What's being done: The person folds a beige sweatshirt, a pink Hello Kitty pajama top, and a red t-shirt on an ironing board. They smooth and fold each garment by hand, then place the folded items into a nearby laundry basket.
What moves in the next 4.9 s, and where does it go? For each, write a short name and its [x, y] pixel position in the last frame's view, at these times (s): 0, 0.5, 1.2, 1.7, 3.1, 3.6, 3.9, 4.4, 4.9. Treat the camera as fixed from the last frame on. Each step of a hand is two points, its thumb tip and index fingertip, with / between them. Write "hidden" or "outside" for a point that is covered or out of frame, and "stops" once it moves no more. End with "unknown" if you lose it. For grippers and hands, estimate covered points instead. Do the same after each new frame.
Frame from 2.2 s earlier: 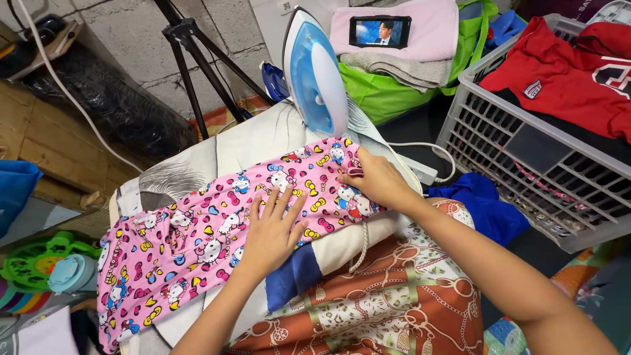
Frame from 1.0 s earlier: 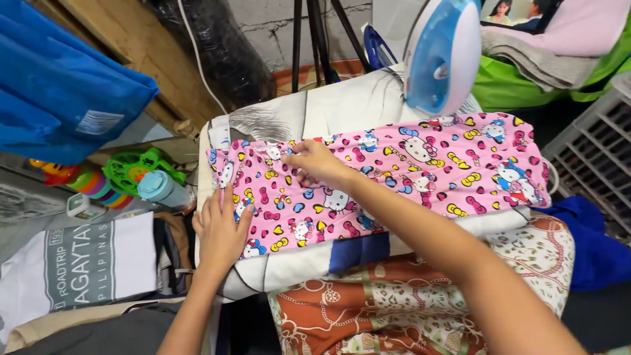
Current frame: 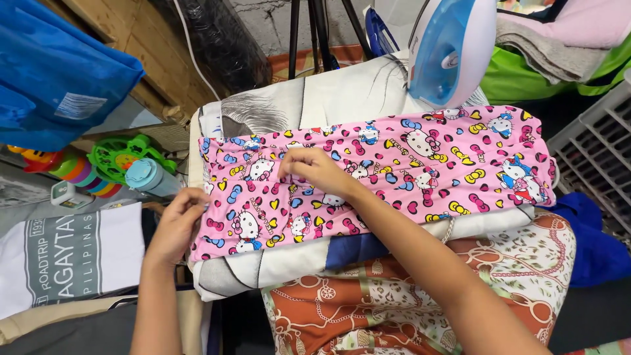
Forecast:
pink Hello Kitty pajama top: [373, 177] [372, 176] [365, 186] [385, 187] [277, 195] [281, 197] [269, 172] [254, 176] [279, 196]
left hand: [206, 202]/[208, 198] [234, 190]/[231, 173] [455, 189]/[453, 154] [457, 177]/[456, 149] [217, 200]/[213, 167] [270, 203]/[263, 177] [230, 153]/[244, 159] [173, 143]/[201, 122] [224, 169]/[210, 153]
right hand: [286, 168]/[283, 177] [274, 180]/[280, 176] [505, 139]/[509, 142] [522, 130]/[535, 127] [322, 188]/[320, 170] [324, 176]/[335, 163] [283, 140]/[263, 126] [313, 227]/[291, 235] [281, 122]/[295, 128]

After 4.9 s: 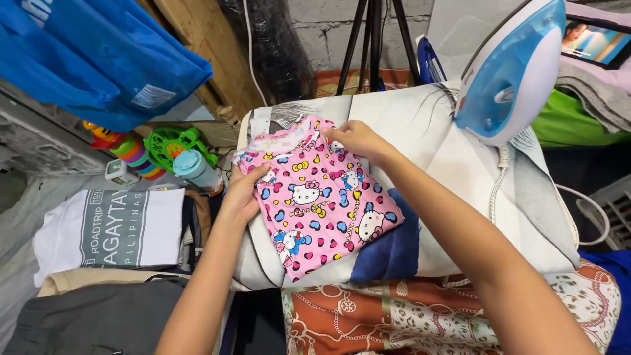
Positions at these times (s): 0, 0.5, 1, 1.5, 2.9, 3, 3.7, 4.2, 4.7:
pink Hello Kitty pajama top: [315, 199] [314, 195] [314, 195] [315, 202] [80, 224] [78, 223] [55, 240] stops
left hand: [266, 166]/[254, 150] [241, 157]/[242, 147] [237, 157]/[242, 149] [283, 183]/[285, 173] [20, 245]/outside [49, 230]/outside [227, 198]/[234, 185] [624, 201]/outside outside
right hand: [325, 130]/[335, 138] [321, 113]/[328, 122] [338, 114]/[343, 117] [369, 217]/[374, 211] [165, 234]/[168, 224] [162, 234]/[165, 224] [232, 255]/[223, 254] [595, 224]/[595, 227] outside

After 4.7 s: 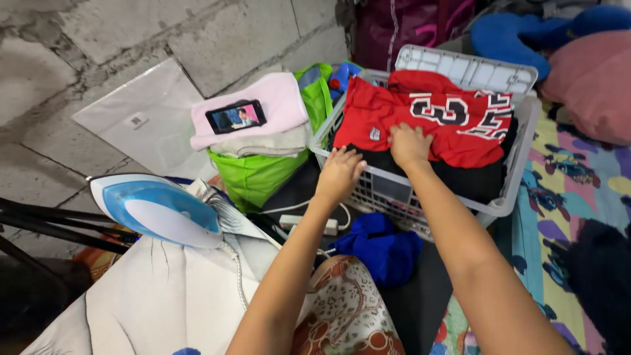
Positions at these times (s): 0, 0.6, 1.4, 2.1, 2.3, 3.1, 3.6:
red Bulls jersey: [426, 118] [329, 181] outside outside outside outside outside
left hand: [364, 167]/[360, 158] [274, 197]/[290, 196] outside outside outside outside outside
right hand: [390, 139]/[394, 135] [337, 212]/[313, 167] outside outside outside outside [149, 345]/[166, 320]

